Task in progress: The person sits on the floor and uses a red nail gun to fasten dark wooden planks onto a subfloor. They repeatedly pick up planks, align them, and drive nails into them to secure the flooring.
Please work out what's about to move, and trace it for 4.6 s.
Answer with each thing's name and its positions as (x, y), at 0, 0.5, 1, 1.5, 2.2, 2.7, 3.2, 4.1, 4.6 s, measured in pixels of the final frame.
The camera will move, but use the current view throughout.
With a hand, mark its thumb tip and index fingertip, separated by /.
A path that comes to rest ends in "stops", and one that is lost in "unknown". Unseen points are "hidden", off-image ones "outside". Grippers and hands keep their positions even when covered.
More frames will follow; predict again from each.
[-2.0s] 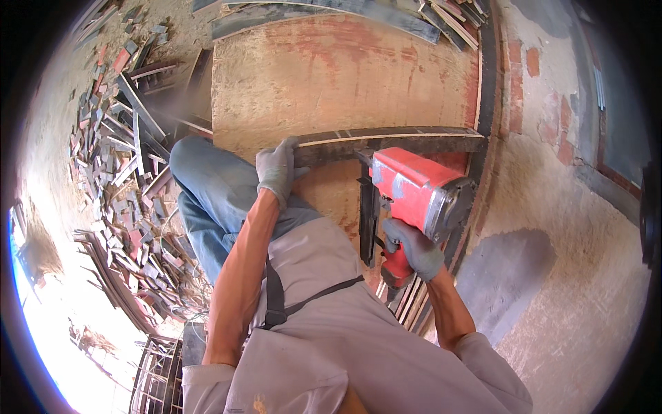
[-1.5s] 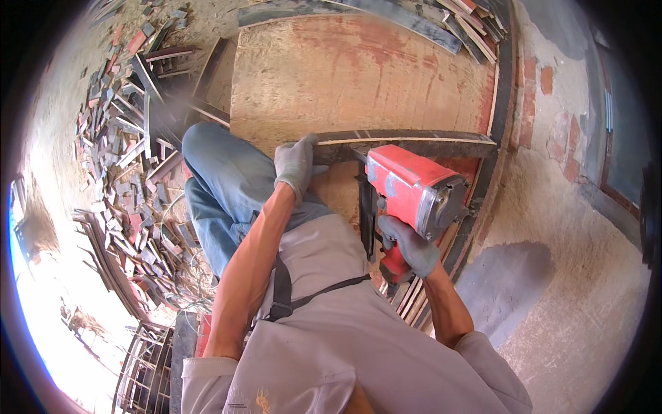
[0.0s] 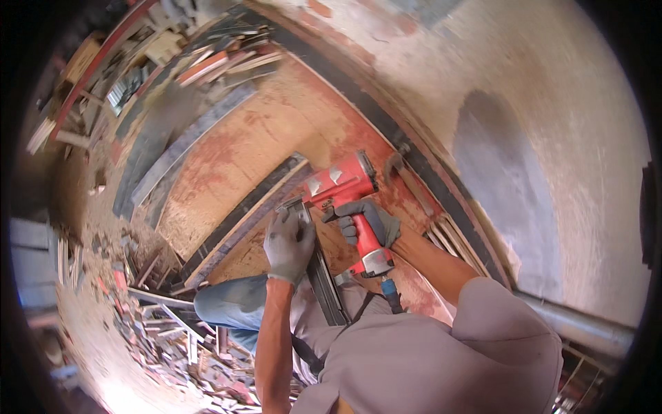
red nail gun: (343, 202) (334, 214) stops
long silver nail strip: hidden hidden hidden hidden (150, 68) (180, 161) (317, 242) (315, 286) (325, 280)
short silver nail strip: hidden hidden hidden hidden hidden hidden (278, 262) (308, 260) (300, 239)
left hand: (310, 227)/(302, 228) (342, 323)/(328, 330) (274, 283)/(266, 269) (218, 199)/(196, 182) (221, 202)/(208, 185) (209, 197)/(189, 183) (256, 251)/(250, 236) (291, 265)/(288, 248) (304, 272)/(311, 267)
right hand: (339, 210)/(331, 219) (333, 216)/(321, 225) (333, 174)/(346, 170) (143, 99)/(150, 95) (152, 69)/(158, 64) (193, 160)/(192, 159) (323, 258)/(326, 251) (322, 299)/(316, 275) (336, 291)/(330, 280)

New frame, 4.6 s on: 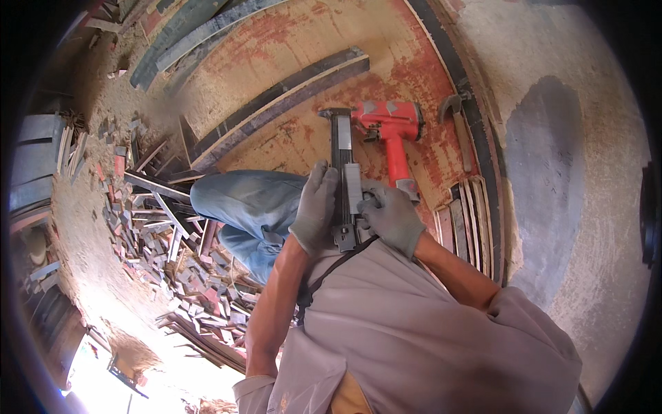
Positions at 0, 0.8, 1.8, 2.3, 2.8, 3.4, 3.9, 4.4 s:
red nail gun: (387, 132) (406, 133) (476, 71) (444, 108) (425, 104) (416, 97) (411, 98) (373, 124)
joined dark wooden planks: (277, 103) (277, 103) (277, 103) (298, 95) (345, 92) stops
long silver nail strip: (354, 187) (355, 153) (380, 96) hidden hidden hidden hidden hidden
short silver nail strip: (343, 132) (359, 114) (394, 34) hidden hidden hidden hidden hidden
left hand: (337, 169)/(344, 167) (365, 215)/(328, 175) (324, 129)/(296, 114) (207, 144)/(217, 147) (265, 135)/(273, 136) (264, 134)/(271, 136) (267, 133)/(273, 134) (287, 132)/(289, 130)
right hand: (362, 203)/(358, 190) (409, 133)/(401, 138) (457, 82)/(453, 95) (425, 133)/(431, 141) (411, 127)/(421, 142) (406, 121)/(416, 135) (400, 126)/(411, 137) (365, 156)/(372, 158)

